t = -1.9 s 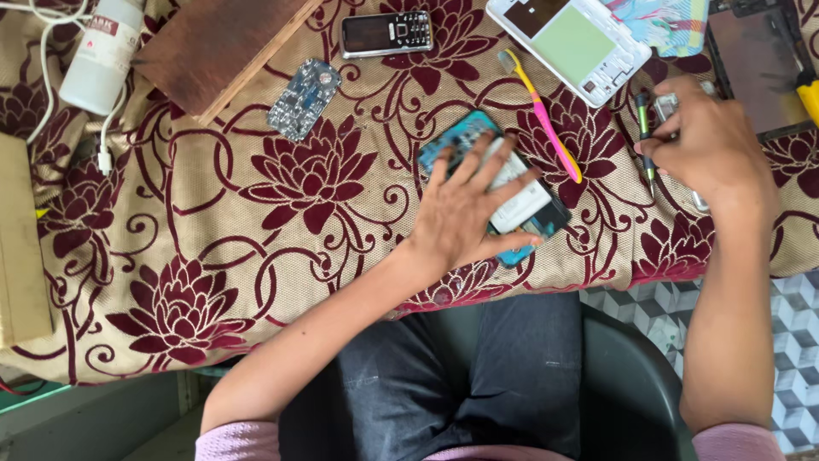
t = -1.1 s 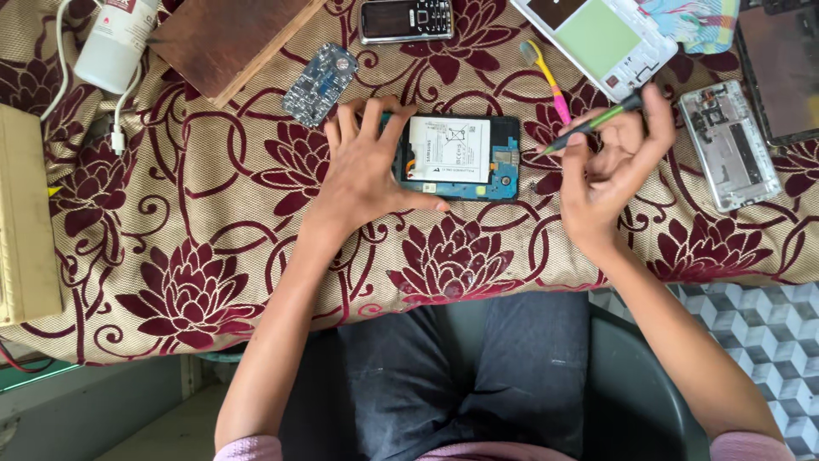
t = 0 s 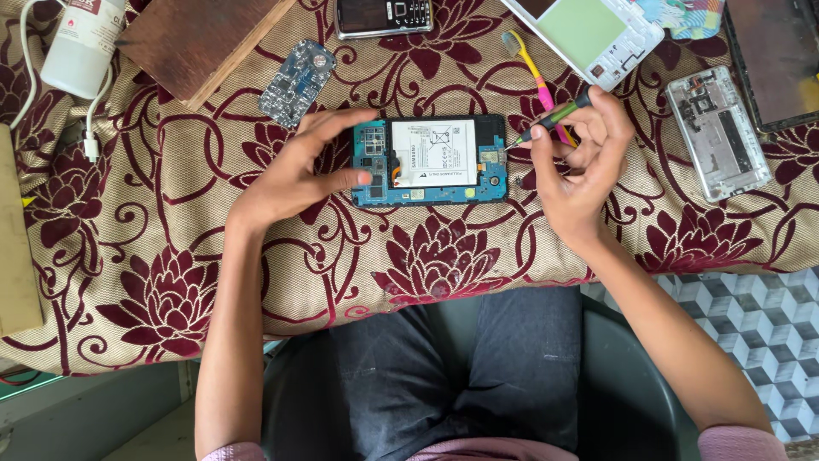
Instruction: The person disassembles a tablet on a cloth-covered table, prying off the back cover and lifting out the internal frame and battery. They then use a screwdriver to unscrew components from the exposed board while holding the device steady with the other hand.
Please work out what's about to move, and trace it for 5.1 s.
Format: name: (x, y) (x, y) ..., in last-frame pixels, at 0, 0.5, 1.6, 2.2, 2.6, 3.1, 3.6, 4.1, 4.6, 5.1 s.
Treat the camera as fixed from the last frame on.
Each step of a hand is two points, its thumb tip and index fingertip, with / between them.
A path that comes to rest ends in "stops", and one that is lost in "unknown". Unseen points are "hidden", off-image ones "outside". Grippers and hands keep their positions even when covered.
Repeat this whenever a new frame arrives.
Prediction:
blue U-shaped motherboard: (433, 195) (432, 200) (439, 197) (436, 197) (437, 197) (436, 199) (435, 198) (434, 200) (369, 189) (368, 184)
green and black screwdriver: (548, 122) (533, 115) (535, 108) (532, 107) (532, 104) (537, 112) (530, 111) stops
left hand: (390, 187)/(395, 100) (372, 232)/(369, 116) (379, 231)/(381, 124) (375, 232)/(381, 137) (374, 230)/(341, 91) (380, 236)/(353, 101) (380, 234)/(361, 119) (414, 247)/(423, 154) (503, 262)/(483, 179) (497, 229)/(479, 179)
right hand: (540, 130)/(593, 95) (531, 132)/(565, 89) (525, 106)/(562, 68) (514, 119)/(555, 70) (521, 127)/(557, 77) (528, 113)/(572, 73) (524, 131)/(561, 82) (519, 119)/(561, 70) (521, 132)/(550, 84) (527, 128)/(556, 80)

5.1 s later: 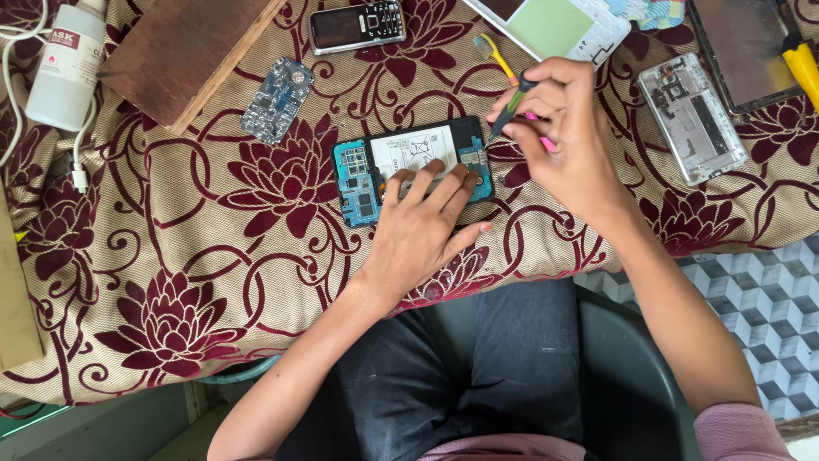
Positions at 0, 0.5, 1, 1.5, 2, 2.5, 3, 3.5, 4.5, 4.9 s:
blue U-shaped motherboard: (360, 192) (359, 193) (361, 194) (361, 194) (357, 192) (358, 190) (355, 193) (357, 191) (430, 201) (460, 199)
green and black screwdriver: (508, 110) (510, 108) (510, 108) (511, 109) (500, 114) (508, 102) (498, 108) (523, 95) (500, 206) (493, 211)
left hand: (490, 227)/(469, 179) (487, 222)/(468, 175) (487, 222)/(471, 177) (487, 221)/(471, 175) (482, 220)/(467, 178) (471, 175)/(470, 147) (453, 185)/(471, 164) (477, 159)/(474, 152) (494, 155)/(476, 144) (484, 154)/(479, 135)
right hand: (511, 125)/(534, 77) (510, 123)/(538, 77) (514, 123)/(539, 75) (514, 124)/(541, 76) (499, 122)/(515, 75) (495, 117)/(530, 64) (491, 125)/(520, 68) (516, 103)/(558, 48) (497, 192)/(497, 185) (499, 205)/(497, 194)

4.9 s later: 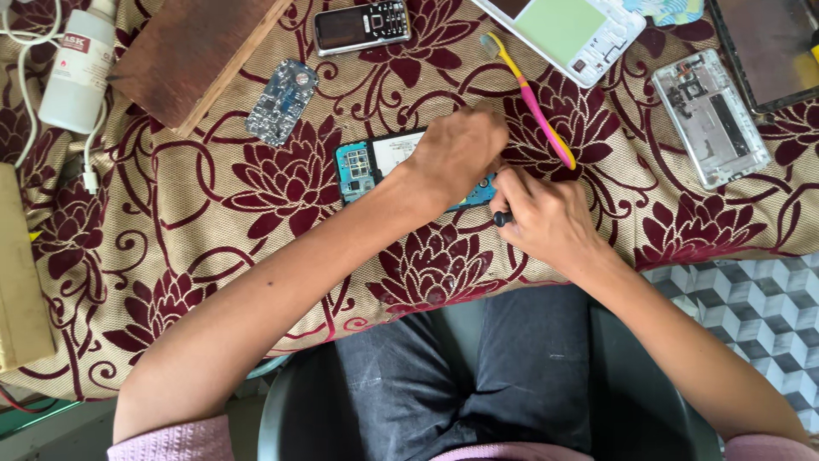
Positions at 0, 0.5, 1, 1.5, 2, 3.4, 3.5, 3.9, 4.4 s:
black tablet body with white battery: (407, 166) (416, 173) (416, 173) (417, 170) (416, 171) (426, 171) (422, 171) (314, 188) (285, 194)
blue U-shaped motherboard: (468, 200) (423, 207) (423, 207) (437, 203) (436, 204) (482, 163) (477, 161) (460, 172) (455, 181)
green and black screwdriver: (503, 213) (501, 213) (507, 212) (544, 201) (515, 181) (601, 170) (595, 170) (584, 162) (568, 158)
left hand: (494, 155)/(489, 135) (456, 78)/(444, 82) (396, 50)/(400, 48) (431, 228)/(429, 118) (419, 231)/(423, 128) (395, 246)/(358, 104) (389, 243)/(359, 115) (293, 269)/(250, 159) (419, 227)/(412, 161)
right hand: (509, 206)/(507, 195) (507, 201)/(495, 178) (511, 199)/(499, 176) (527, 161)/(525, 162) (515, 175)/(502, 142) (564, 143)/(574, 128) (563, 145)/(575, 129) (543, 155)/(551, 128) (530, 160)/(531, 122)

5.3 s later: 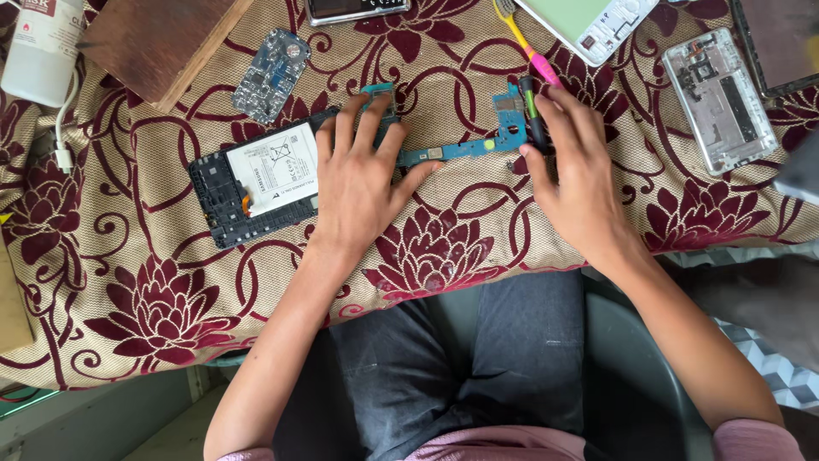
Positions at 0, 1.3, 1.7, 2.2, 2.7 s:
dark Samsung tablet back cover: (801, 169) (801, 169) (801, 169) (628, 36) (637, 38)
left hand: (437, 164)/(401, 128) (432, 159)/(402, 134) (432, 160)/(402, 136) (439, 155)/(408, 128) (445, 149)/(414, 121)
right hand: (526, 145)/(543, 96) (686, 90)/(691, 71) (694, 112)/(698, 90) (601, 86)/outside (615, 100)/outside

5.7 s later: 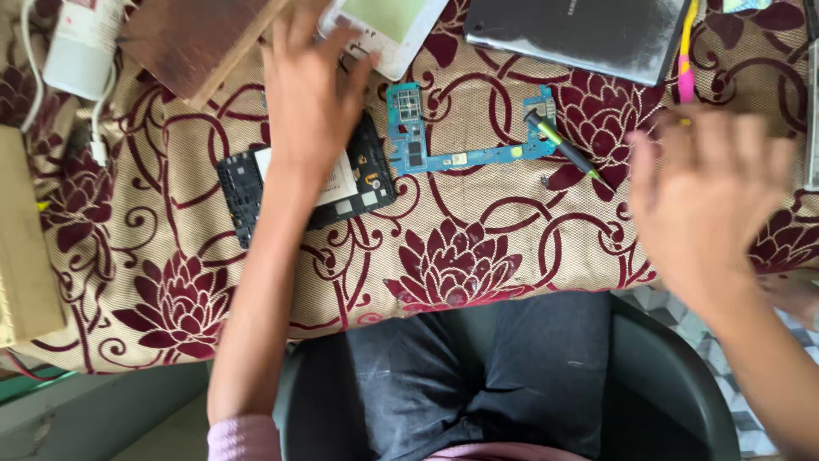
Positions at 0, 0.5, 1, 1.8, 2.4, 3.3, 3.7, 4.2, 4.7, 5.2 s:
blue U-shaped motherboard: (475, 158) (483, 156) (477, 147) (516, 176) (522, 183) (526, 180) (530, 179) stops
green and black screwdriver: (568, 150) (622, 122) (617, 130) (626, 138) stops
pink and yellow toothbrush: (686, 74) (686, 74) (686, 74) (626, 146) (529, 162) (527, 156) (538, 142) (511, 203) (551, 209) (561, 198)
right hand: (627, 141)/(661, 126) (616, 113)/(646, 62) (596, 133)/(618, 110) (652, 163)/(636, 143) (542, 165)/(527, 155) (549, 164)/(538, 148) (555, 149)/(543, 133) (537, 207)/(522, 190) (562, 214)/(548, 197) (572, 204)/(556, 186)

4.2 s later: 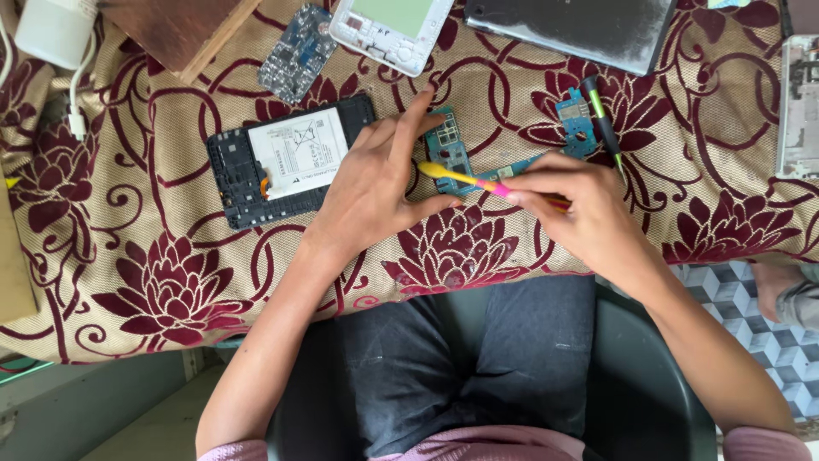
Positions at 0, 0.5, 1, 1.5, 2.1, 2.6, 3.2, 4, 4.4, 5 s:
blue U-shaped motherboard: (514, 169) (519, 167) (518, 169) (516, 170) (514, 169) (513, 168) (503, 171) (503, 172) (499, 171) (457, 79)
pink and yellow toothbrush: (502, 191) (540, 197) (549, 187) (585, 178) (625, 170) (677, 164) (634, 175) (613, 185) (622, 181) (611, 145)
left hand: (458, 208)/(425, 86) (455, 207)/(426, 83) (456, 204)/(427, 87) (448, 204)/(432, 101) (447, 203)/(431, 103) (445, 202)/(428, 104) (433, 209)/(425, 118) (436, 209)/(426, 113) (435, 209)/(422, 116) (401, 129)/(406, 108)
right hand: (521, 198)/(508, 181) (545, 205)/(532, 189) (555, 196)/(540, 179) (591, 188)/(579, 168) (639, 183)/(622, 164) (689, 176)/(681, 151) (643, 190)/(635, 182) (618, 196)/(620, 187) (627, 193)/(630, 185) (620, 157)/(617, 141)

